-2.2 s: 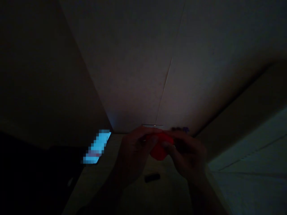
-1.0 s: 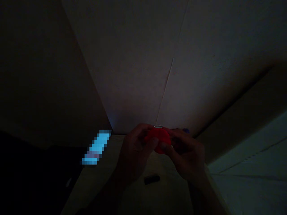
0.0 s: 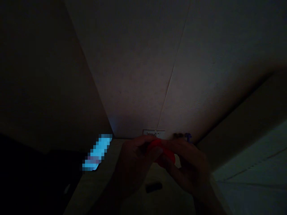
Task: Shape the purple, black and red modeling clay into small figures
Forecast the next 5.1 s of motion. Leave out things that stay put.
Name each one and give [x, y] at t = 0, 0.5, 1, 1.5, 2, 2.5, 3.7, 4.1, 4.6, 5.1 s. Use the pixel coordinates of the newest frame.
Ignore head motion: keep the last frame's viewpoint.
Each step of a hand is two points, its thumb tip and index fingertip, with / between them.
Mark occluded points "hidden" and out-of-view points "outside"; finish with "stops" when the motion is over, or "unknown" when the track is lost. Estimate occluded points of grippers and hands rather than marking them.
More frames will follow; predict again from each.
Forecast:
flattened red clay piece: [161, 152] [161, 153] [163, 155] [165, 158] [163, 158] [158, 154] [156, 152] [162, 153] [164, 156] [158, 153]
left hand: [164, 146]/[164, 144] [162, 145]/[163, 145] [165, 153]/[167, 148] [167, 155]/[166, 145] [164, 152]/[163, 142] [159, 144]/[158, 142] [158, 142]/[157, 139] [159, 145]/[158, 141] [161, 150]/[160, 145] [158, 142]/[157, 139]
right hand: [161, 156]/[160, 145] [161, 156]/[159, 145] [163, 161]/[164, 149] [166, 165]/[165, 150] [163, 162]/[163, 146] [161, 159]/[158, 145] [161, 158]/[158, 146] [160, 156]/[159, 143] [162, 158]/[163, 150] [160, 158]/[158, 144]

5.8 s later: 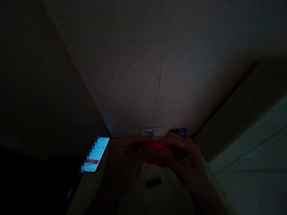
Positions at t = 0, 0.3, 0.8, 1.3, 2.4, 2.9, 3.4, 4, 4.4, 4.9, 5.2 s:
flattened red clay piece: [157, 153] [155, 150] [150, 150] [156, 151] [156, 151] [152, 150] [157, 152] [151, 149] [154, 147] [161, 182] [155, 198]
left hand: [156, 146]/[153, 142] [154, 141]/[152, 137] [150, 138]/[147, 135] [154, 141]/[151, 137] [154, 143]/[149, 141] [153, 139]/[150, 139] [154, 145]/[149, 143] [150, 138]/[147, 137] [151, 138]/[147, 135] [161, 174]/[155, 166] [157, 204]/[150, 190]
right hand: [156, 153]/[154, 146] [155, 153]/[153, 140] [152, 159]/[150, 142] [155, 157]/[154, 141] [154, 156]/[152, 143] [156, 154]/[150, 143] [155, 155]/[153, 145] [153, 154]/[149, 142] [155, 152]/[152, 140] [162, 180]/[158, 169] [156, 202]/[150, 190]

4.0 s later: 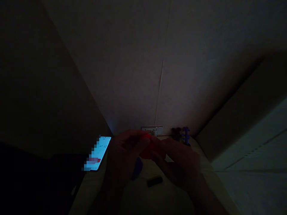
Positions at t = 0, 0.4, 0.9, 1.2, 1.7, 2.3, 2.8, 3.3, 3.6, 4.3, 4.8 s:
flattened red clay piece: [151, 148] [154, 146] [161, 181] [156, 196] [155, 187] [153, 190] [151, 191] [151, 188] [152, 189] [151, 188] [151, 187]
left hand: [150, 137]/[147, 136] [151, 137]/[147, 134] [162, 172]/[156, 165] [158, 202]/[150, 188] [153, 183]/[152, 178] [152, 187]/[150, 183] [149, 184]/[147, 181] [154, 187]/[151, 184] [154, 189]/[152, 186] [151, 186]/[152, 179] [153, 189]/[150, 177]
right hand: [153, 153]/[149, 140] [155, 151]/[152, 138] [162, 179]/[158, 167] [157, 200]/[150, 189] [153, 191]/[151, 179] [152, 192]/[150, 183] [150, 205]/[148, 182] [152, 198]/[148, 182] [152, 198]/[148, 186] [151, 205]/[150, 177] [152, 204]/[149, 176]

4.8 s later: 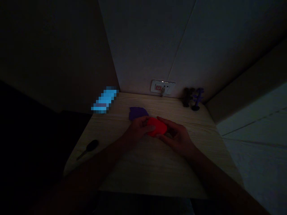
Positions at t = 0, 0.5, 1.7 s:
flattened red clay piece: [156, 127] [163, 136] [162, 133]
left hand: [158, 127]/[156, 122] [164, 139]/[162, 122] [168, 141]/[165, 138]
right hand: [156, 137]/[156, 119] [153, 151]/[153, 127] [154, 147]/[157, 123]

